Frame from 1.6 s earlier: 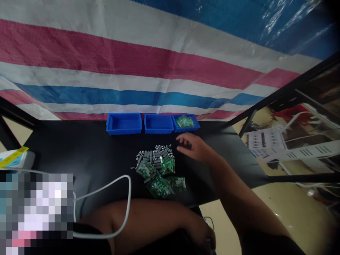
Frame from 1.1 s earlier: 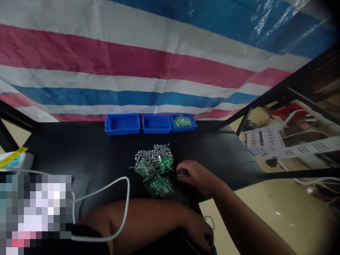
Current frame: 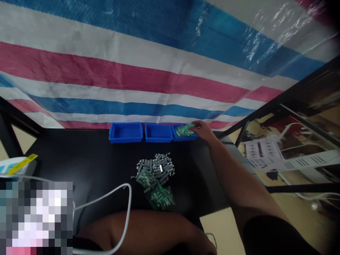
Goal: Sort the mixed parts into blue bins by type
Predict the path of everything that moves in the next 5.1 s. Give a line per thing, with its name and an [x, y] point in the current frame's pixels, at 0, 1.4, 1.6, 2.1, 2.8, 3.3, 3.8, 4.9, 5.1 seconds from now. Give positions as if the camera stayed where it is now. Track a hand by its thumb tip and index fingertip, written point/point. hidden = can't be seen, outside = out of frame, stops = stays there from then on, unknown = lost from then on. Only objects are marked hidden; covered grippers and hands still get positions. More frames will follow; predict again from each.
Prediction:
bag of green parts: [160, 197] [160, 197] [160, 197] [160, 198] [191, 147] [181, 131] [188, 130] stops
bag of green parts: [146, 179] [146, 179] [146, 179] [146, 179] [146, 179] [146, 179] [146, 179] [152, 180] [177, 154]
right hand: [188, 127]/[191, 124] [181, 133]/[186, 122] [170, 180]/[171, 174] [162, 196]/[164, 183] [194, 147]/[192, 142] [183, 132]/[180, 130] [174, 139]/[176, 127] [149, 184]/[149, 179] [175, 155]/[173, 150]

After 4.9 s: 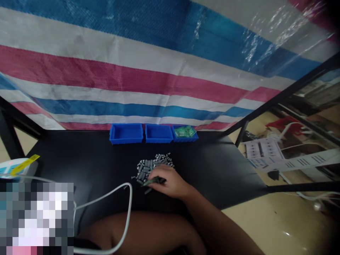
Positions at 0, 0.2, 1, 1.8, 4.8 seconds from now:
bag of green parts: [152, 181] [177, 155] [181, 132] [184, 130] [186, 132]
right hand: [150, 185]/[149, 179] [175, 156]/[173, 151] [178, 138]/[184, 125] [175, 134]/[176, 125] unknown

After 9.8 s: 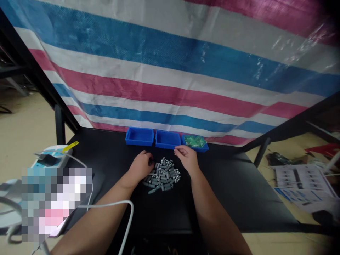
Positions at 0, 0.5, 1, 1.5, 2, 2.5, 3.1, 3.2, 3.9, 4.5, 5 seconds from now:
left hand: [152, 162]/[153, 160] [151, 161]/[152, 160] [151, 159]/[152, 158] [150, 159]/[152, 157] [150, 159]/[153, 157] [151, 159]/[153, 158] [151, 159]/[153, 158] [150, 159]/[153, 158] [153, 153]/[153, 150] [153, 153]/[153, 151] [147, 154]/[147, 151]
right hand: [174, 149]/[174, 148] [173, 155]/[170, 152] [166, 159]/[164, 157] [173, 143]/[173, 140] [165, 160]/[159, 157] [163, 160]/[160, 159] [173, 141]/[173, 137] [173, 143]/[172, 139] [156, 158]/[153, 151] [166, 146]/[164, 143] [163, 155]/[160, 152]

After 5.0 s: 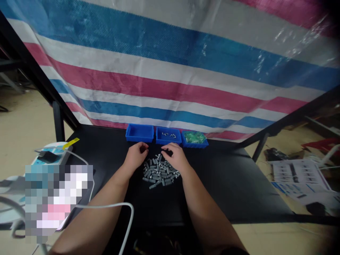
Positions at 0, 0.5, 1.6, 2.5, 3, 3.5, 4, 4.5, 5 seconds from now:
left hand: [148, 150]/[148, 148] [152, 156]/[155, 152] [156, 155]/[159, 155] [157, 153]/[158, 152] [156, 153]/[157, 152] [167, 133]/[169, 131] [144, 161]/[147, 155] [144, 161]/[153, 161] [144, 159]/[149, 159]
right hand: [164, 151]/[161, 149] [160, 156]/[156, 155] [177, 142]/[175, 141] [173, 155]/[172, 156] [177, 140]/[178, 141] [171, 162]/[169, 159] [172, 160]/[170, 159] [173, 141]/[172, 137] [167, 159]/[164, 158]

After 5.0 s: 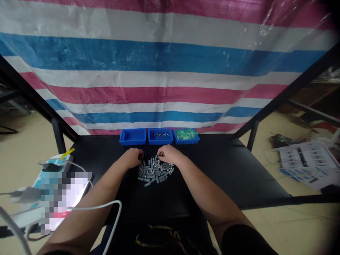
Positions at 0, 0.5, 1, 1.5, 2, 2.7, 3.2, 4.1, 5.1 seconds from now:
gray plastic sleeve: hidden hidden hidden hidden hidden hidden [153, 153] [161, 149] [160, 151]
left hand: [138, 161]/[143, 160] [144, 151]/[148, 149] [155, 138]/[158, 135] [147, 156]/[150, 152] [145, 155]/[148, 154] [145, 150]/[146, 148] [154, 157]/[155, 151] [152, 155]/[155, 152] [153, 157]/[156, 154]
right hand: [160, 158]/[157, 158] [161, 154]/[159, 154] [163, 152]/[162, 151] [168, 149]/[168, 150] [165, 140]/[167, 136] [163, 160]/[160, 160] [154, 155]/[155, 156] [164, 152]/[162, 151] [165, 179]/[163, 159]

